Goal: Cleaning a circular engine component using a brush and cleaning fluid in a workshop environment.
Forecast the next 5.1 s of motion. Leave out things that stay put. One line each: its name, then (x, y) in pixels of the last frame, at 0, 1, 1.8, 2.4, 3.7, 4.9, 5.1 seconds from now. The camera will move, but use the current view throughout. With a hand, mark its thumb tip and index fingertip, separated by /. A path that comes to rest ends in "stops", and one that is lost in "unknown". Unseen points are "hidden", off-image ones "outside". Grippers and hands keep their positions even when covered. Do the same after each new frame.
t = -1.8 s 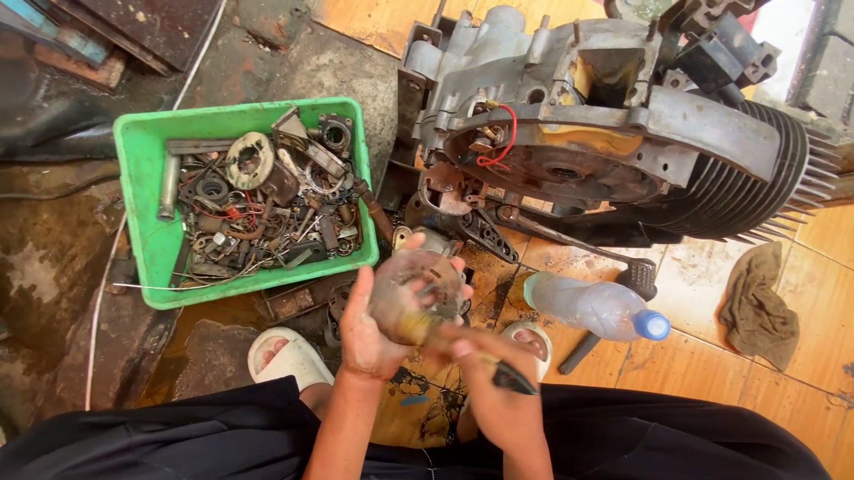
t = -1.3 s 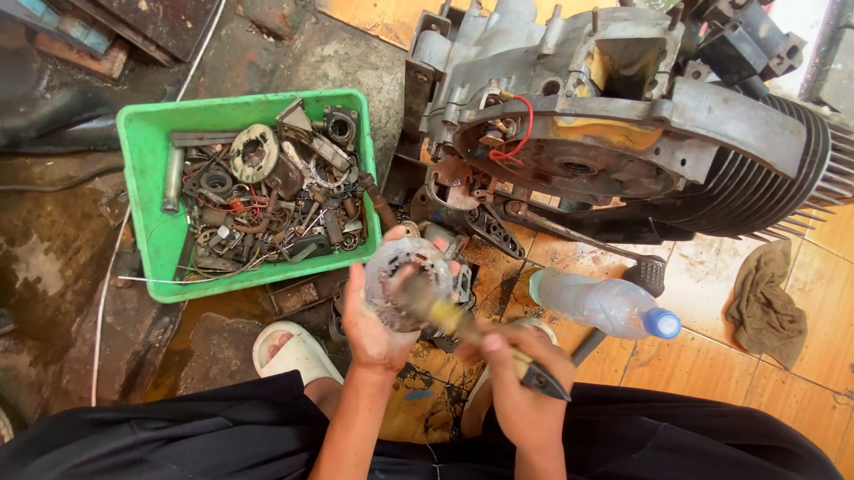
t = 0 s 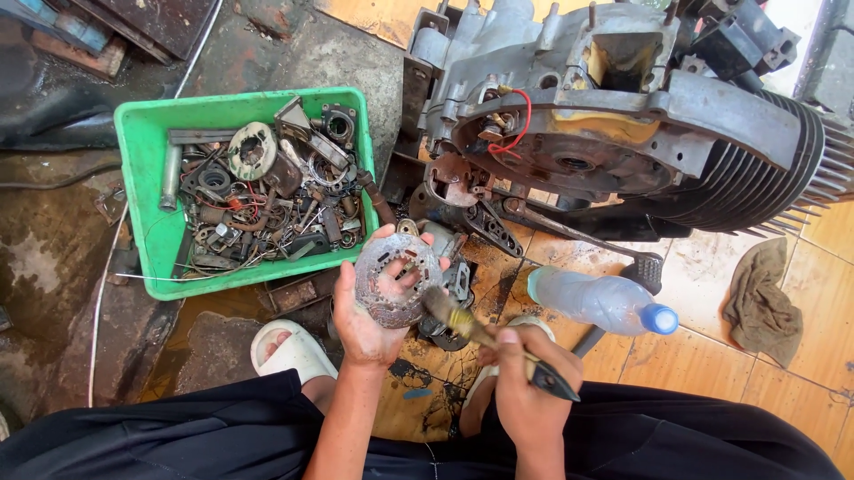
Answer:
round metal clutch plate: (398, 280) (387, 294) (377, 344) (388, 344) (435, 307) (417, 294) (420, 295)
paintbrush with black-tipped handle: (496, 344) (465, 354) (479, 381) (460, 370) (478, 372) (457, 355) (472, 336)
left hand: (346, 263)/(393, 231) (335, 284)/(377, 245) (321, 330)/(373, 287) (339, 325)/(395, 290) (375, 297)/(417, 253) (365, 276)/(418, 237) (364, 273)/(416, 232)
right hand: (504, 332)/(488, 342) (467, 348)/(453, 346) (488, 398)/(479, 368) (467, 384)/(453, 358) (495, 363)/(471, 367) (465, 348)/(448, 347) (471, 337)/(462, 316)

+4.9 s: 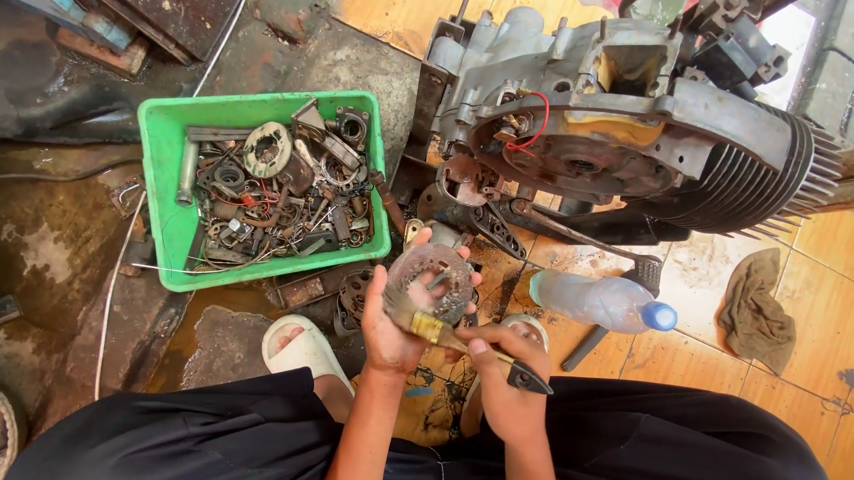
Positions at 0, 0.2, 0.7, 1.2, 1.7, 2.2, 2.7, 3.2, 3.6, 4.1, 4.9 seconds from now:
round metal clutch plate: (428, 287) (432, 288) (423, 291) (421, 292) (424, 289) (419, 289) (422, 291) (421, 291) (419, 289) stops
paintbrush with black-tipped handle: (467, 345) (482, 327) (479, 310) (477, 313) (457, 343) (452, 349) (456, 355) (475, 327) (493, 335) (481, 328) (478, 319)
left hand: (379, 268)/(430, 232) (379, 265)/(429, 227) (378, 267)/(424, 231) (373, 271)/(420, 233) (374, 269)/(422, 235) (370, 271)/(419, 235) (372, 272)/(421, 238) (372, 274)/(418, 233) (374, 274)/(415, 234) (357, 276)/(403, 236) (367, 274)/(409, 238)
right hand: (475, 338)/(457, 338) (482, 327)/(472, 308) (480, 326)/(480, 302) (470, 333)/(468, 303) (465, 343)/(448, 336) (457, 348)/(439, 342) (460, 352)/(441, 344) (479, 332)/(463, 310) (507, 336)/(492, 330) (485, 331)/(475, 321) (472, 333)/(470, 309)

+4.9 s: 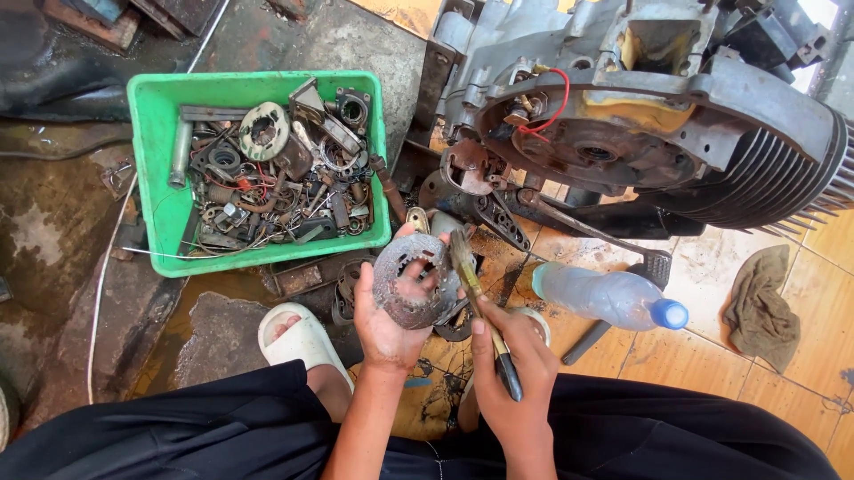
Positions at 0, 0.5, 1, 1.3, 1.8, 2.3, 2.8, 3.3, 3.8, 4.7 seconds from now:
round metal clutch plate: (416, 280) (422, 278) (403, 275) (419, 281) (427, 287) (417, 281) (416, 282) (413, 281) (402, 277) (397, 276)
paintbrush with black-tipped handle: (484, 315) (454, 336) (479, 339) (470, 333) (499, 302) (464, 328) (453, 343) (477, 322) (476, 319) (470, 325)
left hand: (367, 264)/(412, 228) (369, 260)/(417, 226) (355, 264)/(399, 225) (374, 263)/(422, 227) (384, 267)/(432, 237) (367, 263)/(410, 234) (368, 264)/(412, 232) (362, 269)/(407, 231) (367, 271)/(401, 230) (344, 269)/(379, 227)
right hand: (477, 329)/(476, 304) (465, 336)/(448, 330) (485, 330)/(472, 336) (476, 332)/(460, 326) (514, 314)/(501, 292) (483, 326)/(453, 322) (464, 336)/(440, 333) (492, 324)/(472, 312) (491, 324)/(472, 311) (484, 328)/(466, 327)

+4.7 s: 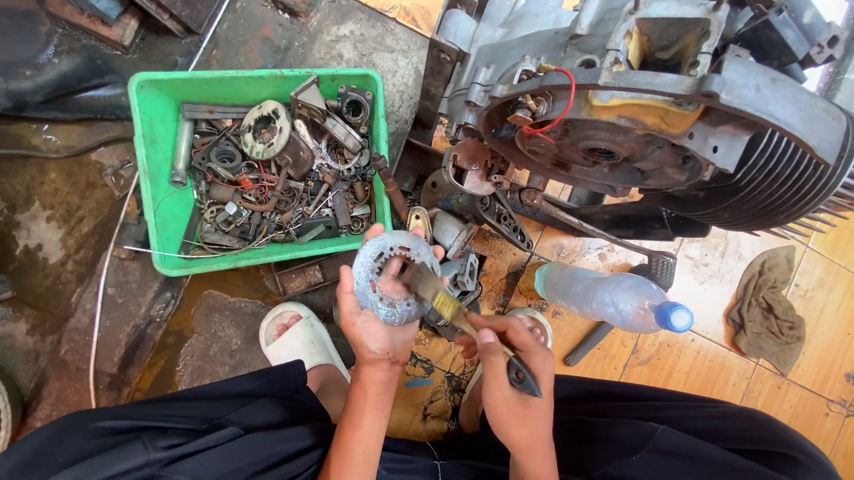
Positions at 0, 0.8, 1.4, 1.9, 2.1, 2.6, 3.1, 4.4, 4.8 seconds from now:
round metal clutch plate: (396, 277) (413, 280) (435, 278) (409, 265) (417, 264) (407, 264) (348, 263) (382, 278) (399, 272)
paintbrush with black-tipped handle: (470, 328) (479, 315) (473, 311) (452, 290) (458, 290) (450, 286) (400, 294) (411, 312) (439, 324)
plastic bottle with blue cap: (611, 297) (611, 297) (611, 297) (611, 297) (613, 303) (642, 303) (614, 345) (571, 382) (627, 296)
left hand: (343, 270)/(379, 227) (357, 269)/(406, 226) (383, 266)/(424, 215) (351, 251)/(405, 214) (360, 248)/(413, 212) (349, 251)/(401, 211) (281, 265)/(339, 210) (301, 265)/(396, 222) (328, 252)/(401, 225)
right hand: (484, 331)/(466, 329) (498, 313)/(493, 310) (482, 315)/(472, 306) (562, 321)/(553, 326) (567, 273)/(609, 328) (600, 271)/(677, 304) (541, 340)/(613, 328) (553, 417)/(595, 324) (580, 314)/(584, 235)

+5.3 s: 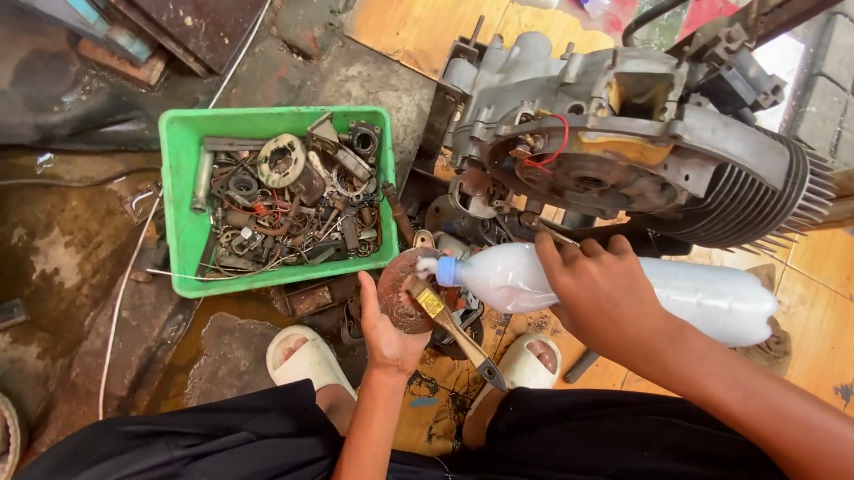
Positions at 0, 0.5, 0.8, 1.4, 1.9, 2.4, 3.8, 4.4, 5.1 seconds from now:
round metal clutch plate: (416, 289) (414, 293) (408, 292) (395, 287) (392, 288) (394, 289) (436, 304) (416, 298) (434, 309)
paintbrush with black-tipped handle: (455, 331) (460, 335) (452, 330) (440, 320) (437, 320) (440, 322) (470, 367) (493, 345) (470, 332)
plastic bottle with blue cap: (608, 287) (580, 294) (580, 289) (607, 303) (553, 288) (548, 294) (542, 316) stops
left hand: (364, 254)/(424, 248) (364, 270)/(414, 250) (351, 274)/(413, 248) (332, 276)/(392, 241) (336, 280)/(393, 245) (340, 283)/(392, 251) (384, 287)/(433, 254) (361, 287)/(404, 245) (374, 289)/(437, 256)
right hand: (568, 308)/(548, 243) (557, 319)/(535, 257) (561, 310)/(540, 254) (574, 324)/(549, 269) (536, 319)/(543, 262) (534, 319)/(556, 270) (464, 381)/(459, 354) (475, 351)/(490, 358) (458, 355)/(450, 321)

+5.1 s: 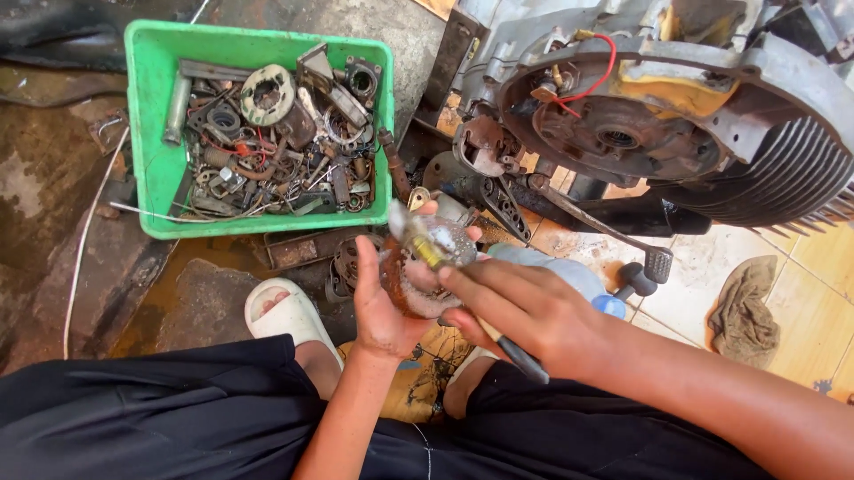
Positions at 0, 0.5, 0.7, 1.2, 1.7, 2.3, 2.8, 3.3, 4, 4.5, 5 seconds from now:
paintbrush with black-tipped handle: (467, 293) (483, 288) (498, 290) (510, 281) (490, 340) (479, 306) (513, 282) (495, 284) (520, 272) (489, 306) (501, 277)
left hand: (361, 239)/(435, 208) (367, 234)/(438, 205) (364, 237)/(429, 202) (380, 238)/(444, 215) (381, 236)/(460, 210) (367, 239)/(440, 248) (377, 231)/(446, 216) (380, 233)/(439, 209) (373, 234)/(431, 206) (360, 208)/(443, 211) (374, 228)/(440, 212)
right hand: (451, 318)/(445, 278) (462, 314)/(446, 278) (486, 305)/(483, 302) (488, 289)/(474, 264) (448, 346)/(477, 349) (459, 316)/(488, 326) (494, 281)/(487, 289) (464, 285)/(461, 292) (501, 267)/(518, 279) (468, 310)/(469, 321) (468, 282)/(463, 293)

